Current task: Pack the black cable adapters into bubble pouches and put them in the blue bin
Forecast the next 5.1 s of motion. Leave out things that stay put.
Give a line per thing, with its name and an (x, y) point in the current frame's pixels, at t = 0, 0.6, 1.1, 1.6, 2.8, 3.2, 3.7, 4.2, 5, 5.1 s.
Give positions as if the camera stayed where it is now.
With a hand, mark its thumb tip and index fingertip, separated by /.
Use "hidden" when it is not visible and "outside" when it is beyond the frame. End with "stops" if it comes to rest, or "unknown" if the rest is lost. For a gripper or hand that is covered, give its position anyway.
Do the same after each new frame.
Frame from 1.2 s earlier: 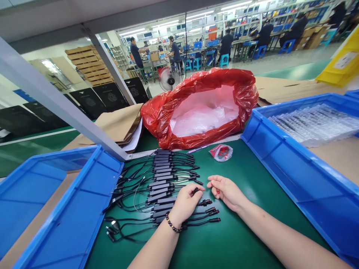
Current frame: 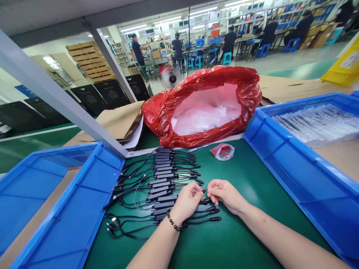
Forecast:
left hand: (203, 194)/(203, 193) (208, 193)/(202, 196) (204, 193)/(205, 193) (189, 180)/(196, 175) (198, 187)/(200, 184) (196, 181)/(199, 179) (200, 183)/(196, 184) (199, 180)/(195, 182) (198, 184)/(197, 185) (197, 183)/(198, 183)
right hand: (206, 190)/(209, 192) (204, 191)/(208, 194) (205, 187)/(207, 190) (213, 179)/(212, 176) (203, 175)/(204, 178) (201, 178)/(202, 179) (199, 181)/(202, 183) (200, 179)/(202, 180) (197, 181)/(201, 185) (199, 178)/(203, 182)

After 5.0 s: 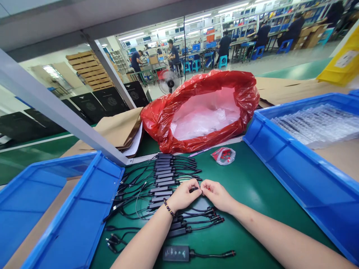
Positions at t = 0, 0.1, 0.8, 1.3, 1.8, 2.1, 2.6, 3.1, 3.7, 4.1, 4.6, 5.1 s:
left hand: (200, 191)/(199, 192) (199, 190)/(201, 190) (198, 190)/(200, 187) (202, 192)/(199, 193) (200, 188)/(199, 190) (199, 188)/(200, 184) (200, 190)/(196, 191) (199, 191)/(200, 190) (191, 186)/(195, 183) (191, 185)/(198, 180) (197, 181)/(197, 183) (199, 183)/(199, 184)
right hand: (199, 189)/(204, 193) (201, 184)/(205, 188) (200, 186)/(203, 190) (199, 187)/(204, 192) (204, 179)/(203, 177) (201, 182)/(204, 185) (198, 187)/(202, 189) (203, 180)/(204, 181) (208, 172)/(208, 172) (206, 175)/(203, 174) (201, 180)/(202, 182) (200, 183)/(201, 184)

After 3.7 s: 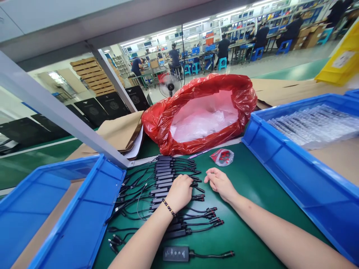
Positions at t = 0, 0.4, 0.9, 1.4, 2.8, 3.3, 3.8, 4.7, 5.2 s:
left hand: (190, 187)/(194, 185) (191, 186)/(197, 181) (196, 182)/(196, 184) (197, 184)/(198, 185) (196, 186)/(197, 186) (192, 187)/(197, 189) (193, 181)/(198, 179) (195, 176)/(199, 173) (194, 173)/(198, 171)
right hand: (207, 173)/(207, 173) (205, 176)/(202, 175) (200, 181)/(201, 183) (198, 184)/(200, 186) (200, 181)/(198, 184) (205, 174)/(206, 175) (207, 173)/(206, 174) (205, 166)/(205, 168) (200, 169)/(201, 171)

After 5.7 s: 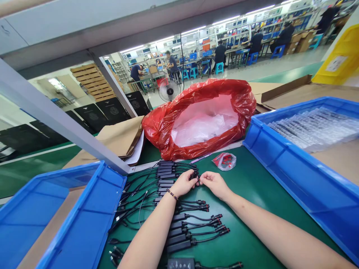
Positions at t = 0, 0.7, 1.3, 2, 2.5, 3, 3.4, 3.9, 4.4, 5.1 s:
right hand: (199, 178)/(201, 181) (198, 181)/(201, 185) (214, 162)/(204, 164) (198, 180)/(201, 180) (198, 181)/(201, 180) (199, 179)/(201, 179) (200, 179)/(202, 181) (202, 176)/(204, 179) (201, 179)/(205, 183) (202, 175)/(204, 176)

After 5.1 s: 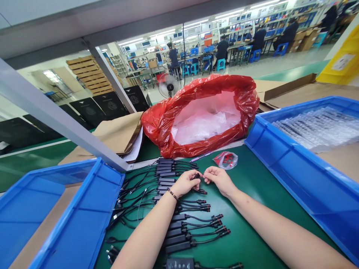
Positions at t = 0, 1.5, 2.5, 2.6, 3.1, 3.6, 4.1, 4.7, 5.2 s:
right hand: (203, 174)/(205, 175) (229, 159)/(225, 159) (208, 163)/(211, 165) (204, 167)/(206, 168) (199, 174)/(201, 176) (201, 172)/(204, 173) (200, 172)/(202, 175) (201, 174)/(202, 177) (204, 166)/(204, 167)

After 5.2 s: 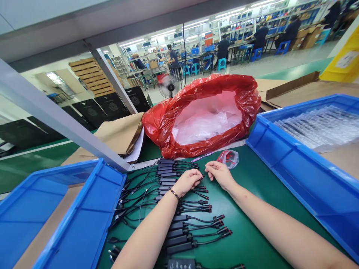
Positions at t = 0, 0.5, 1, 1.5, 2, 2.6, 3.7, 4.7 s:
left hand: (201, 177)/(201, 179) (192, 174)/(196, 171) (193, 176)/(199, 174) (199, 175)/(201, 176) (199, 172)/(200, 170) (202, 173)/(200, 175) (201, 174)/(198, 174) (201, 172)/(201, 175)
right hand: (205, 167)/(206, 167) (206, 167)/(207, 168) (205, 166)/(206, 168) (201, 169)/(202, 170) (202, 168)/(203, 171) (201, 171)/(203, 175) (201, 170)/(202, 172) (223, 158)/(221, 161)

